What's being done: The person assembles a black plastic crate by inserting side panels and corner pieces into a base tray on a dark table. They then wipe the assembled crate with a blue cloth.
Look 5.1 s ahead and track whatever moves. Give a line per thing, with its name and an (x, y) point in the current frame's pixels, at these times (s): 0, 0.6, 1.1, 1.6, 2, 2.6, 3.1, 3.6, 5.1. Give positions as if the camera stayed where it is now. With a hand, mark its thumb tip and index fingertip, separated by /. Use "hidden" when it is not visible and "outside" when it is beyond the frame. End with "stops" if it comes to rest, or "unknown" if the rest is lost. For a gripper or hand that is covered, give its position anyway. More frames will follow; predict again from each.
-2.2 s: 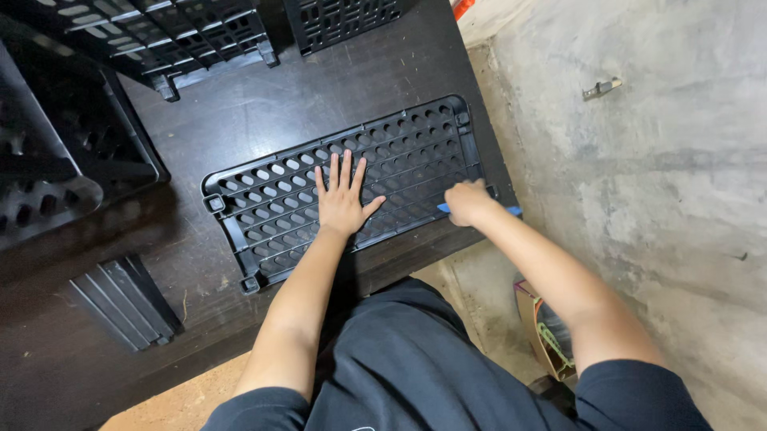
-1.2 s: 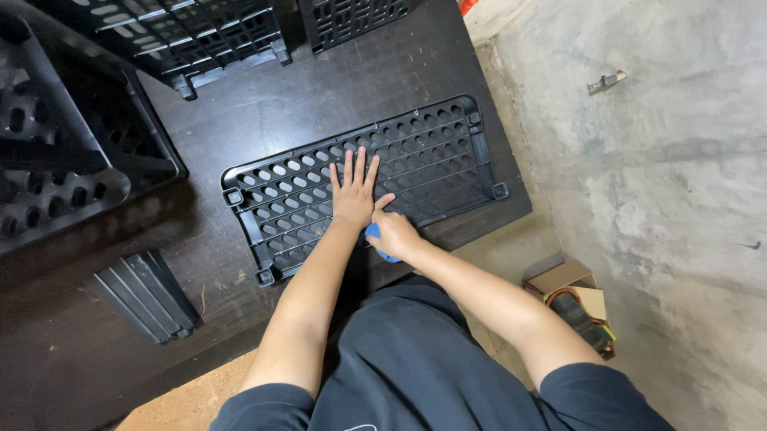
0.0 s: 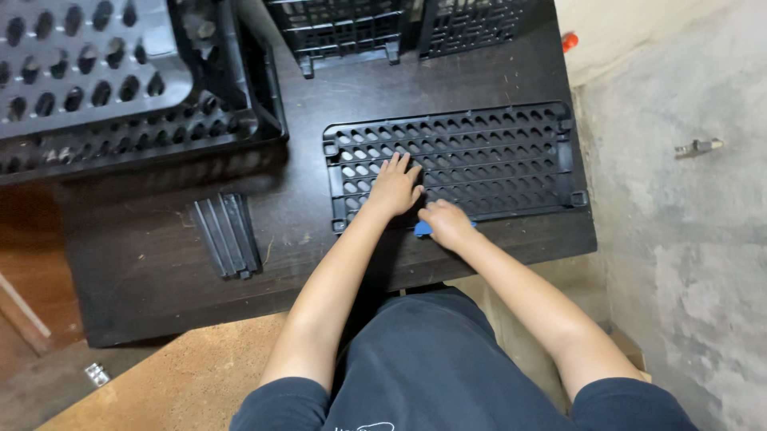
blue cloth: (425, 227) (436, 217) (368, 229) (388, 226) (343, 234) (356, 222) (340, 220) (347, 221) (351, 223)
left hand: (420, 188)/(418, 163) (348, 200)/(345, 170) (339, 197)/(335, 172) stops
right hand: (432, 230)/(426, 221) (444, 222)/(446, 206) (369, 233)/(366, 218) (389, 231)/(384, 220) (350, 235)/(339, 220) (351, 231)/(362, 216) (348, 224)/(347, 211) (348, 228)/(348, 213) (347, 240)/(338, 217)

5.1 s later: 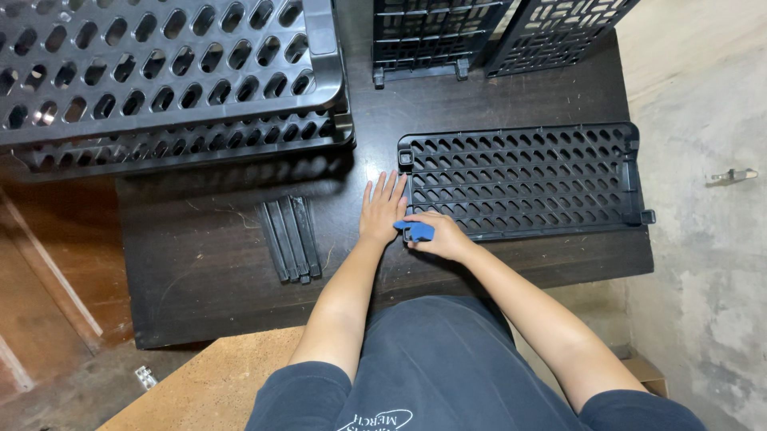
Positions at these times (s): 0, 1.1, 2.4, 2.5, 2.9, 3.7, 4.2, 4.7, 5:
blue cloth: (417, 230) (416, 236) (451, 228) (453, 229) (449, 235) (441, 229) (419, 219) (455, 194) (458, 196)
small black corner piece: (409, 236) (409, 240) (435, 210) (435, 209) (426, 216) (383, 218) (354, 228) (348, 222) (344, 221)
left hand: (404, 200)/(404, 175) (408, 204)/(402, 175) (402, 209)/(400, 187) (408, 213)/(406, 189) (429, 229)/(433, 206) (400, 216)/(388, 212) (365, 227)/(349, 223) (362, 218)/(341, 203) (391, 197)/(378, 181)
right hand: (412, 247)/(405, 223) (413, 243)/(410, 227) (446, 203)/(433, 218) (446, 205)/(432, 220) (436, 211)/(432, 227) (437, 209)/(440, 207) (414, 217)/(419, 206) (441, 199)/(455, 180) (423, 184)/(430, 156)

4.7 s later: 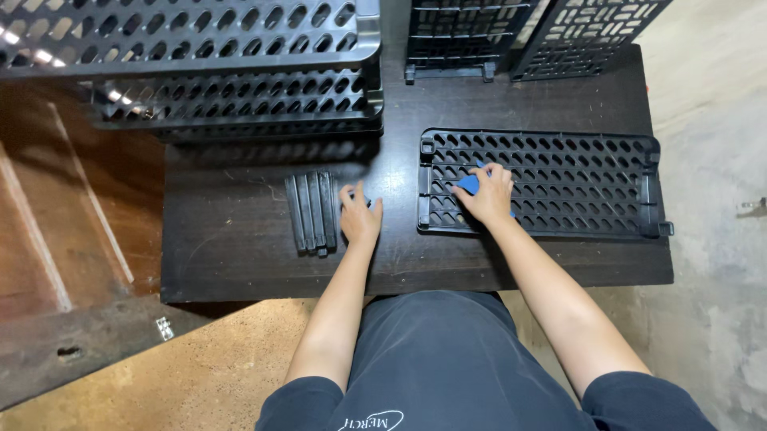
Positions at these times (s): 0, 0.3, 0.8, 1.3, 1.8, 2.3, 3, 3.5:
small black corner piece: (367, 204) (363, 202) (363, 202) (363, 202) (363, 202) (364, 196) (367, 195) (377, 190)
small black corner piece: (427, 148) (427, 148) (428, 153) (441, 139) (439, 155) (386, 192) (385, 190) (391, 189)
left hand: (380, 201)/(362, 185) (410, 183)/(400, 167) (425, 172)/(417, 144) (422, 173)/(417, 145) (414, 174)/(409, 156) (363, 206)/(360, 184) (379, 205)/(362, 186) (391, 196)/(376, 178)
right hand: (457, 190)/(472, 173) (441, 172)/(451, 146) (426, 161)/(431, 148) (433, 147)/(440, 133) (446, 148)/(431, 155) (389, 198)/(385, 180) (381, 204)/(392, 183) (394, 200)/(399, 174)

